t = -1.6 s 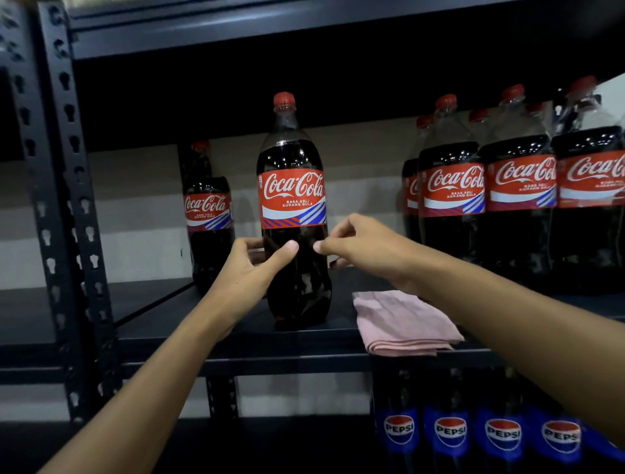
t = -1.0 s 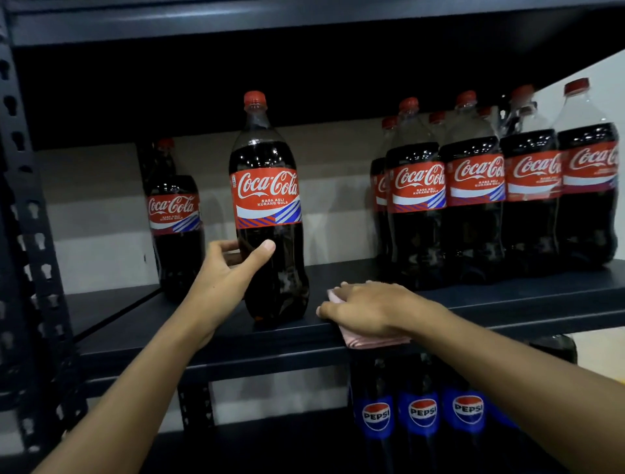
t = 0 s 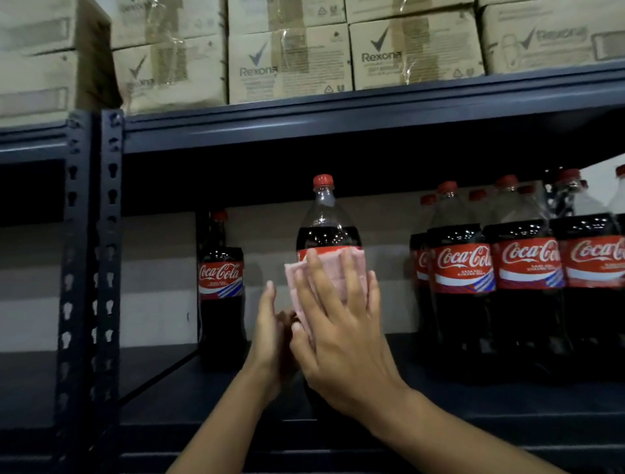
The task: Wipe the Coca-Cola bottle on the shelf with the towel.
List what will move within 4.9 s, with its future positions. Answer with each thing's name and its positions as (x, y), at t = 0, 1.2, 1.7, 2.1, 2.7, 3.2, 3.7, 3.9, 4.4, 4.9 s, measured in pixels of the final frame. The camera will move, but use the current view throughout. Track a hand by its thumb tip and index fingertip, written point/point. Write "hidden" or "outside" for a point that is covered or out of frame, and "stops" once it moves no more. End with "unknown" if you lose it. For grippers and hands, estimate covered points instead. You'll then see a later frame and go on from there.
Coca-Cola bottle: (330, 288) (342, 287) (340, 295) (331, 291) (324, 295) (323, 292) (322, 296) (321, 291) (315, 293) (318, 289)
pink towel: (327, 288) (342, 326) (332, 235) (329, 315) (318, 237) (327, 347) (319, 238) (325, 281) (316, 260) (317, 305)
left hand: (278, 281)/(331, 294) (306, 287)/(345, 295) (305, 274)/(350, 291) (295, 277)/(340, 286) (291, 273)/(336, 287) (293, 279)/(333, 295) (289, 282)/(333, 293) (290, 286)/(330, 287) (295, 281)/(329, 291) (285, 286)/(327, 289)
right hand: (301, 326)/(301, 269) (322, 364)/(314, 312) (321, 217)/(318, 178) (306, 345)/(332, 319) (313, 218)/(310, 184) (307, 366)/(303, 313) (312, 223)/(310, 190) (296, 299)/(303, 253) (315, 254)/(309, 213) (297, 318)/(300, 267)

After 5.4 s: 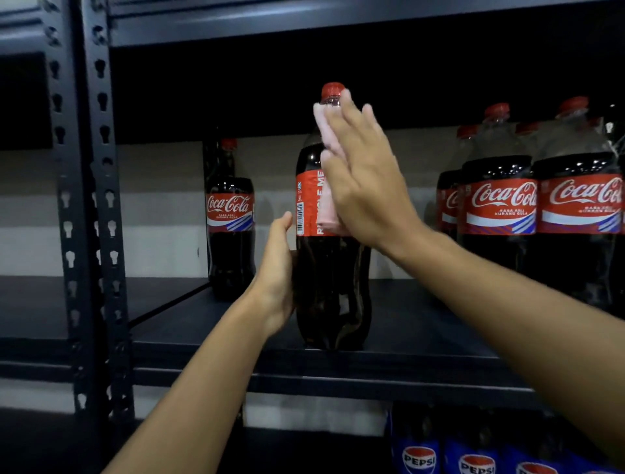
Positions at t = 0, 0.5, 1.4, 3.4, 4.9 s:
Coca-Cola bottle: (330, 223) (329, 223) (327, 225) (366, 250) (239, 227)
pink towel: (329, 171) (328, 272) (327, 274) (429, 267) hidden
left hand: (290, 209)/(344, 229) (295, 216)/(343, 228) (286, 214)/(344, 226) (371, 217)/(390, 241) (243, 259)/(219, 249)
right hand: (330, 152)/(327, 104) (309, 315)/(302, 261) (300, 315)/(297, 260) (469, 239)/(445, 237) (244, 269)/(257, 272)

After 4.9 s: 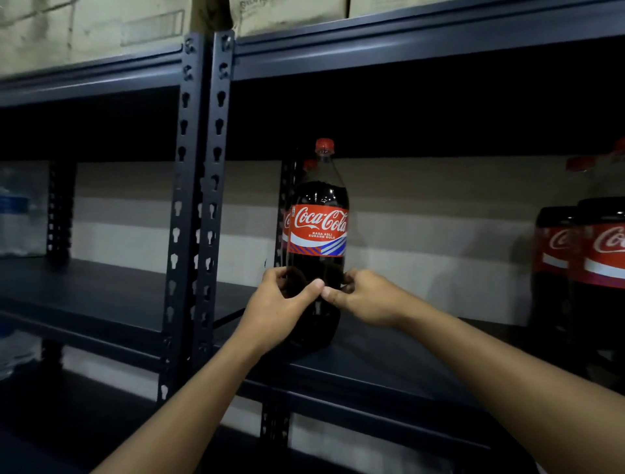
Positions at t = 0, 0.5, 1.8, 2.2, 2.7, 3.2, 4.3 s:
Coca-Cola bottle: (317, 246) (293, 245) (283, 244) stops
Coca-Cola bottle: (605, 272) (605, 272) (605, 272) (605, 272) (609, 273) (564, 266) (400, 251)
left hand: (320, 279)/(295, 266) (288, 272)/(269, 267) (275, 270)/(270, 271) (370, 276)/(360, 267) outside/(592, 282) (596, 297)/(550, 293) (422, 288)/(383, 274)
right hand: (319, 289)/(331, 294) (292, 281)/(300, 282) (282, 279)/(303, 287) (377, 282)/(379, 277) outside (609, 338)/outside (434, 330)/(431, 309)

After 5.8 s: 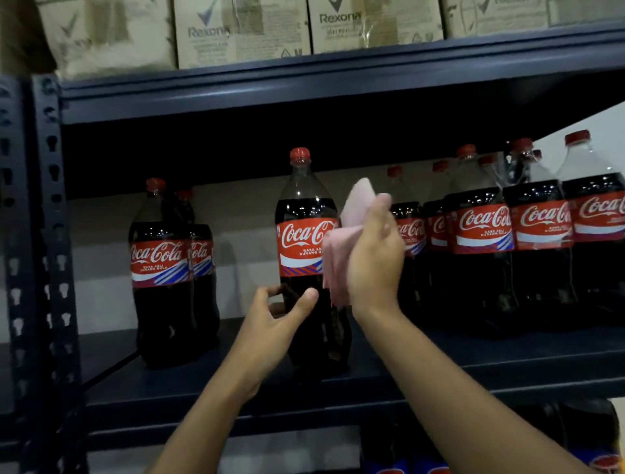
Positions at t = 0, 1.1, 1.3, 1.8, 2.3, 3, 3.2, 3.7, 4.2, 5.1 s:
pink towel: (347, 244) (288, 181) (288, 185) (323, 294) (310, 201) (313, 227) (306, 191) (312, 311) (298, 200) (298, 208)
Coca-Cola bottle: (308, 264) (324, 265) (325, 264) (327, 260) (319, 263) (317, 261) (318, 260) (311, 260) stops
left hand: (317, 294)/(297, 287) (287, 241)/(329, 246) (287, 241)/(328, 243) (286, 245)/(338, 256) (282, 238)/(327, 255) (280, 243)/(321, 251) (277, 240)/(324, 261) (281, 247)/(323, 265) (278, 246)/(325, 261) (280, 248)/(327, 260)
right hand: (371, 195)/(347, 196) (285, 151)/(292, 159) (278, 160)/(289, 154) (300, 339)/(298, 287) (306, 195)/(307, 153) (300, 246)/(299, 194) (293, 195)/(303, 151) (306, 347)/(293, 292) (299, 202)/(299, 156) (297, 215)/(300, 169)

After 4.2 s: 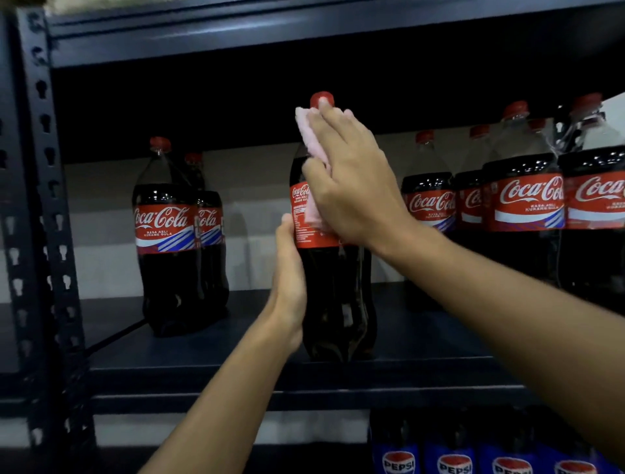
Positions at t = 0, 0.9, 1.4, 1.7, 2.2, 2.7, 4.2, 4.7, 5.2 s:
pink towel: (313, 161) (314, 171) (321, 214) (313, 168) (325, 290) (303, 162) (387, 209) (437, 232) (453, 381)
Coca-Cola bottle: (329, 235) (328, 236) (324, 234) (327, 235) (324, 233) (323, 235) (333, 218) (350, 223) (332, 237)
left hand: (289, 214)/(342, 233) (291, 217)/(344, 233) (298, 216)/(341, 235) (283, 219)/(342, 245) (295, 242)/(330, 256) (285, 233)/(332, 239) (317, 187)/(377, 217) (354, 189)/(397, 216) (346, 217)/(350, 238)
right hand: (315, 161)/(317, 109) (312, 177)/(317, 125) (312, 237)/(304, 179) (311, 156)/(307, 106) (306, 338)/(292, 285) (302, 159)/(295, 114) (369, 180)/(370, 182) (438, 207)/(420, 204) (414, 336)/(415, 331)

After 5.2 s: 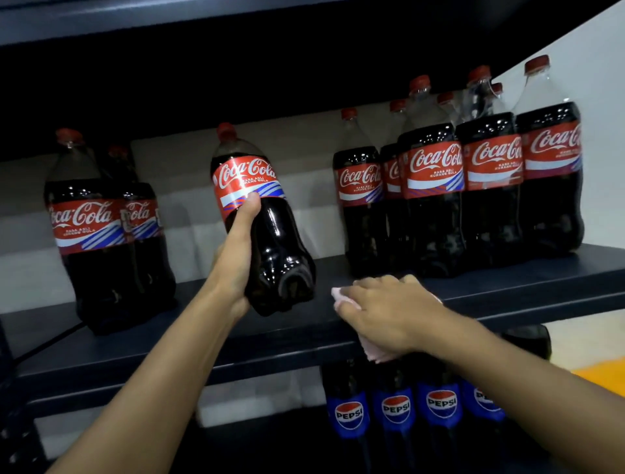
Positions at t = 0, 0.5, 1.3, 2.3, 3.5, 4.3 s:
pink towel: (371, 332) (378, 312) stops
Coca-Cola bottle: (260, 217) (252, 214) (219, 219) (190, 224) (185, 224) (185, 224)
Coca-Cola bottle: (360, 196) (360, 196) (360, 196) (360, 196) (357, 194) (313, 204)
left hand: (265, 197)/(278, 217) (265, 223)/(255, 228) (220, 265)/(204, 272) (208, 280)/(188, 272) (322, 217)/(313, 216) (315, 224)/(303, 229)
right hand: (338, 299)/(345, 295) (286, 276)/(307, 252) (229, 266)/(250, 264) (197, 262)/(222, 255) (341, 222)/(361, 204) (323, 232)/(332, 233)

